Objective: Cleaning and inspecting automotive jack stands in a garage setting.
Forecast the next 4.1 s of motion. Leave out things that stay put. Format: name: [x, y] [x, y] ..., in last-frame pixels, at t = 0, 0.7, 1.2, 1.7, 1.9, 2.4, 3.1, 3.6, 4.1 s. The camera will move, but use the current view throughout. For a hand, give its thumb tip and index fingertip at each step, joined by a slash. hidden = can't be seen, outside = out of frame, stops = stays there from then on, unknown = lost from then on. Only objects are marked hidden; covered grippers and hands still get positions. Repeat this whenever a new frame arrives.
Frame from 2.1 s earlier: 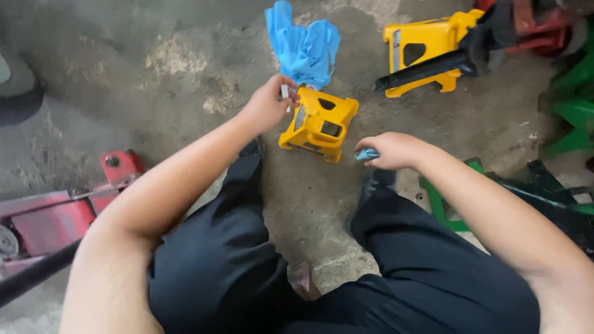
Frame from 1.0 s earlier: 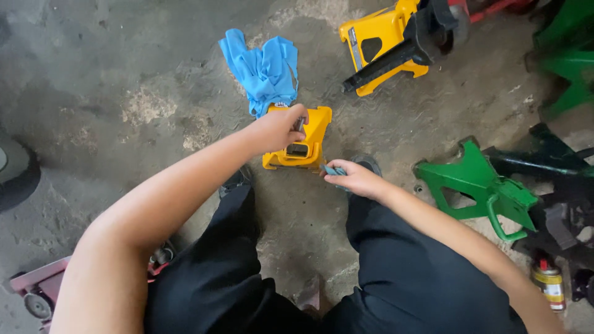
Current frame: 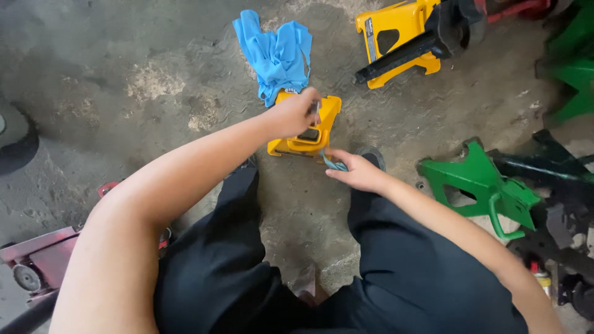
yellow jack stand base: [306, 128] [296, 121] [291, 123] [295, 114] [293, 114] [284, 125] [297, 122] [301, 124] [286, 140]
small light blue rag: [334, 164] [328, 124] [310, 113] [315, 76] [314, 76] [310, 100] [322, 125] [318, 150] [303, 168]
silver metal locking pin: [316, 109] [274, 119] [281, 120] [278, 101] [276, 98] [253, 86] [290, 104] [291, 121] [279, 154]
left hand: [317, 118]/[318, 103] [276, 119]/[271, 114] [284, 126]/[274, 119] [280, 105]/[271, 103] [279, 104]/[269, 100] [249, 86]/[247, 80] [287, 105]/[289, 100] [287, 125]/[285, 118] [278, 161]/[273, 154]
right hand: [327, 172]/[324, 155] [319, 130]/[321, 102] [300, 118]/[302, 96] [300, 81]/[308, 61] [299, 81]/[307, 60] [295, 107]/[302, 84] [308, 139]/[303, 113] [302, 149]/[321, 114] [285, 172]/[304, 134]

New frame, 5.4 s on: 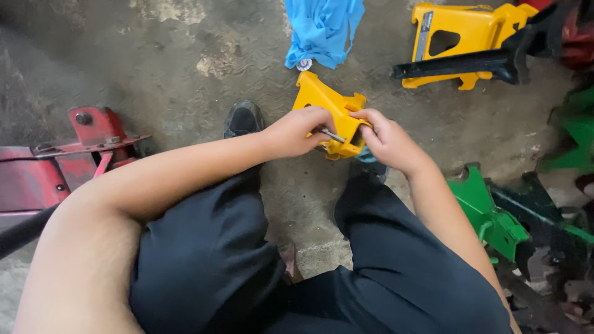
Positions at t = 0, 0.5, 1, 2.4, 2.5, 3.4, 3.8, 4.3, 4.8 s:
yellow jack stand base: [329, 111] [342, 109] [344, 105] [345, 106] [345, 107] [345, 107] [342, 107] [330, 105] [330, 108]
small light blue rag: [368, 157] [394, 167] [393, 161] [389, 163] [390, 163] [387, 163] [385, 164] [360, 151] [356, 143]
silver metal locking pin: [333, 135] [375, 140] [377, 142] [373, 139] [373, 143] [371, 143] [371, 144] [332, 130] [323, 123]
left hand: [328, 140]/[328, 129] [373, 147]/[367, 138] [377, 149]/[369, 141] [370, 144]/[365, 138] [367, 146]/[358, 140] [369, 140]/[351, 145] [370, 140]/[351, 145] [333, 123]/[325, 129] [322, 115]/[316, 122]
right hand: [363, 130]/[355, 117] [399, 140]/[386, 125] [400, 133]/[387, 119] [396, 132]/[384, 119] [396, 133]/[384, 120] [392, 130]/[381, 118] [393, 132]/[382, 120] [359, 120]/[352, 109] [353, 115]/[349, 105]

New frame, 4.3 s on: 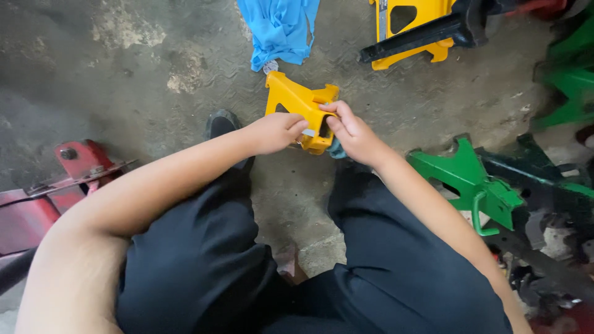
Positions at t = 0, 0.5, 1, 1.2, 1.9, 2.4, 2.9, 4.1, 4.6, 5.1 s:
black toothed ratchet bar: [425, 36] [425, 36] [425, 36] [425, 36] [437, 38] [418, 72] [412, 143] [332, 174] [281, 173] [273, 174]
small light blue rag: [337, 149] [333, 142] [347, 137] [385, 104] [463, 71] [422, 107] [467, 199] [418, 208] [382, 199] [375, 198]
silver metal locking pin: [308, 133] [300, 128] [301, 128] [298, 128] [297, 132] [296, 132] [300, 134] [303, 132] stops
left hand: [307, 126]/[302, 133] [296, 120]/[293, 127] [295, 125]/[293, 131] [292, 125]/[290, 132] [291, 129]/[288, 133] [290, 129]/[286, 136] [292, 131]/[291, 132] [294, 131]/[294, 131] [296, 131]/[298, 127] [299, 130]/[299, 127]
right hand: [330, 119]/[323, 110] [324, 115]/[320, 106] [348, 112]/[343, 113] [409, 78]/[414, 77] [462, 43]/[509, 21] [422, 83]/[461, 57] [452, 171]/[487, 114] [398, 172]/[423, 142] [357, 155]/[383, 148] [352, 163]/[373, 145]

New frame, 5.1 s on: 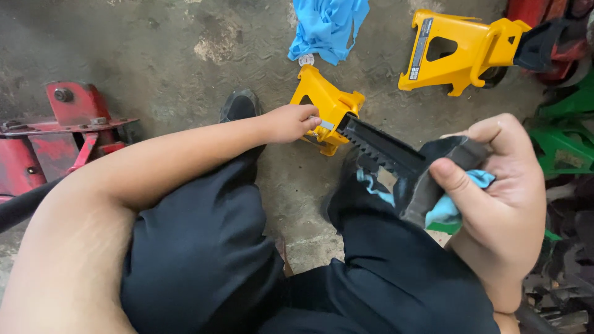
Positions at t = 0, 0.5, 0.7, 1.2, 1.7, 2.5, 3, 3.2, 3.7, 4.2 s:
black toothed ratchet bar: [408, 161] [412, 160] [411, 161] [414, 165] [415, 165] [377, 149] [373, 137] [368, 137] stops
small light blue rag: [450, 204] [454, 202] [452, 203] [454, 207] [452, 202] [407, 179] [403, 161] [394, 159] [396, 155] [393, 154]
silver metal locking pin: [326, 124] [319, 120] [317, 107] [351, 78] [346, 73] [349, 79] [339, 83] [318, 105] [323, 122] [322, 125]
left hand: [319, 123]/[316, 120] [313, 118]/[313, 124] [311, 110]/[316, 117] [346, 81]/[345, 86] [345, 79]/[347, 89] [346, 86]/[352, 94] [336, 89]/[334, 98] [314, 107]/[307, 116] [317, 126]/[316, 120] [314, 130]/[309, 125]
right hand: [431, 167]/[459, 153] [441, 160]/[470, 155] [437, 160]/[467, 153] [440, 165]/[472, 166] [434, 164]/[463, 154] [395, 142]/[412, 131] [392, 126]/[407, 115] [384, 127]/[397, 121] [385, 123]/[396, 115] [382, 123]/[394, 115]

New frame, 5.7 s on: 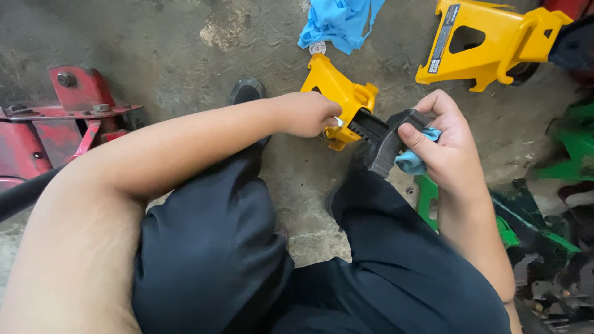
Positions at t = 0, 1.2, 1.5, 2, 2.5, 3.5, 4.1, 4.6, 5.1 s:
yellow jack stand base: [338, 100] [338, 100] [338, 100] [338, 100] [338, 100] [338, 100] [344, 114] [335, 109] [335, 109]
black toothed ratchet bar: [383, 136] [384, 140] [383, 143] [378, 146] [378, 145] [379, 147] [380, 156] [376, 150] [373, 149]
small light blue rag: [412, 159] [410, 161] [410, 160] [409, 149] [405, 156] [415, 131] [425, 141] [414, 128] [411, 130]
silver metal locking pin: [338, 122] [336, 126] [335, 127] [330, 128] [330, 128] [330, 128] [336, 134] stops
left hand: [333, 126]/[328, 121] [336, 133]/[324, 132] [331, 133]/[327, 126] [326, 131]/[324, 126] [332, 133]/[327, 129] [319, 138]/[324, 125] [327, 141]/[333, 129] [328, 134]/[325, 127] [333, 134]/[327, 132]
right hand: [402, 127]/[418, 118] [397, 132]/[412, 121] [397, 136]/[411, 122] [383, 145]/[404, 131] [392, 136]/[405, 129] [385, 166]/[379, 141] [379, 171]/[389, 147] [380, 166]/[378, 144] [354, 189]/[371, 145]

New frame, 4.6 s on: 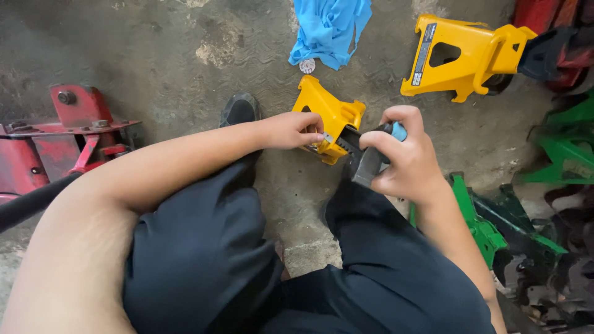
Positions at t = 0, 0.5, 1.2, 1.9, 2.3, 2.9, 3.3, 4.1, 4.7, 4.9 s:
small light blue rag: [398, 132] [395, 134] [399, 135] [398, 135] [402, 135] [399, 132] [400, 133] [398, 136] [403, 147] [394, 147]
right hand: [369, 169]/[366, 148] [346, 191]/[358, 148] [348, 187]/[364, 150] [348, 189]/[364, 150] [352, 186]/[366, 148] [349, 184]/[365, 148] [349, 183]/[365, 149] [348, 184]/[362, 150] [359, 180]/[368, 156] [355, 180]/[362, 156]

